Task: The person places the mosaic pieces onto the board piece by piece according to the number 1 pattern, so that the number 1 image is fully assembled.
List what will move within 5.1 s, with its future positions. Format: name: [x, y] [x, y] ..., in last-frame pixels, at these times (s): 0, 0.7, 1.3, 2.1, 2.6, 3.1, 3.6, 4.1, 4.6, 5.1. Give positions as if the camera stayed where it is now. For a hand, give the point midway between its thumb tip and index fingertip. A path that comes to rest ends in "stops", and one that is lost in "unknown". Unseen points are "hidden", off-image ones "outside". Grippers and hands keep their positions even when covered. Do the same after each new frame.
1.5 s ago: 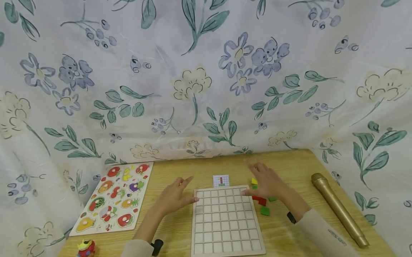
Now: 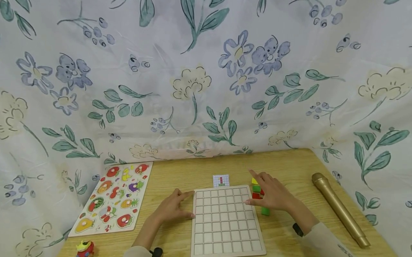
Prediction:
right hand: [243, 185] [253, 181] [254, 178] [250, 184] [250, 182] [252, 184] [252, 179] [250, 183] [250, 182] [243, 183]

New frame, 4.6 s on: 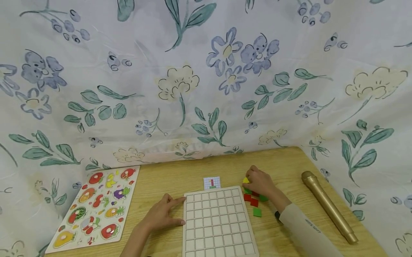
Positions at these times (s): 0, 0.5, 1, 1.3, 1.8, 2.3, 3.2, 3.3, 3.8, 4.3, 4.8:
yellow mosaic tile: [246, 181] [240, 182] [220, 194] [213, 199] [207, 202] stops
right hand: [241, 182] [235, 184] [215, 197] [207, 202] [202, 205] stops

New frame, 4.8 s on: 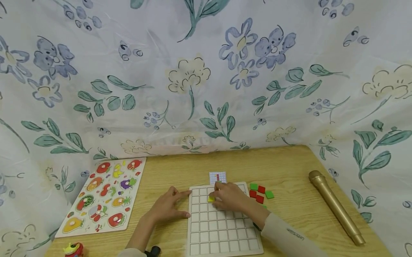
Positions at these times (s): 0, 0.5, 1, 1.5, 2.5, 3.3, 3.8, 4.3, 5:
red mosaic tile: [261, 189] [261, 189] [261, 189] [261, 189] hidden [262, 189] [262, 188] [253, 187] [233, 192]
right hand: [207, 202] [208, 207] [221, 195] [250, 185] [252, 185] [258, 192] [258, 191] [249, 190] [228, 195]

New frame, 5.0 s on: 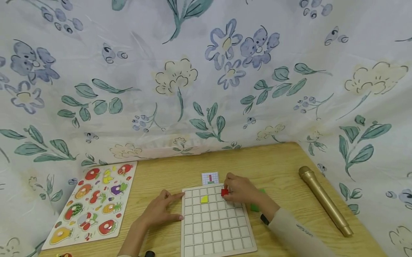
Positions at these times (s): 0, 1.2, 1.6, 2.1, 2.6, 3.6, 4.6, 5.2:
red mosaic tile: [225, 192] [212, 198] stops
right hand: [221, 195] [208, 199] [207, 199] [208, 199] [220, 192] [243, 191] [248, 198] [249, 198]

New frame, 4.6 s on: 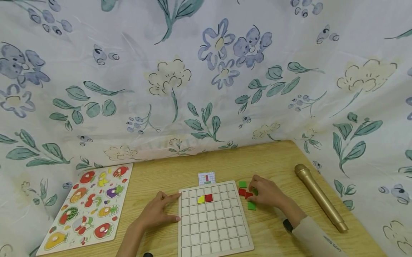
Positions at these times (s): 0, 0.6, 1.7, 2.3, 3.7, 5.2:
red mosaic tile: [248, 195] [248, 195] [234, 192] [222, 197] [209, 206] [209, 207]
right hand: [245, 197] [245, 197] [230, 195] [218, 200] [206, 208] [243, 190]

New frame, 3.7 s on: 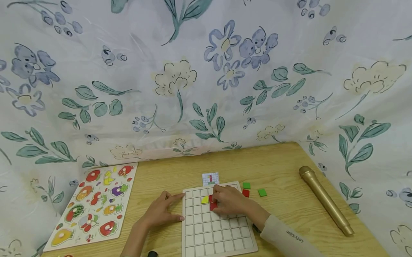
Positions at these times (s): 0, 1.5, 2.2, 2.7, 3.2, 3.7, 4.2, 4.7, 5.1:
red mosaic tile: [246, 193] [246, 193] [246, 192] [246, 192] [243, 191] [226, 204] [215, 213] stops
right hand: [209, 208] [247, 191] [242, 195] [243, 195] [239, 195] [223, 206] [213, 215] stops

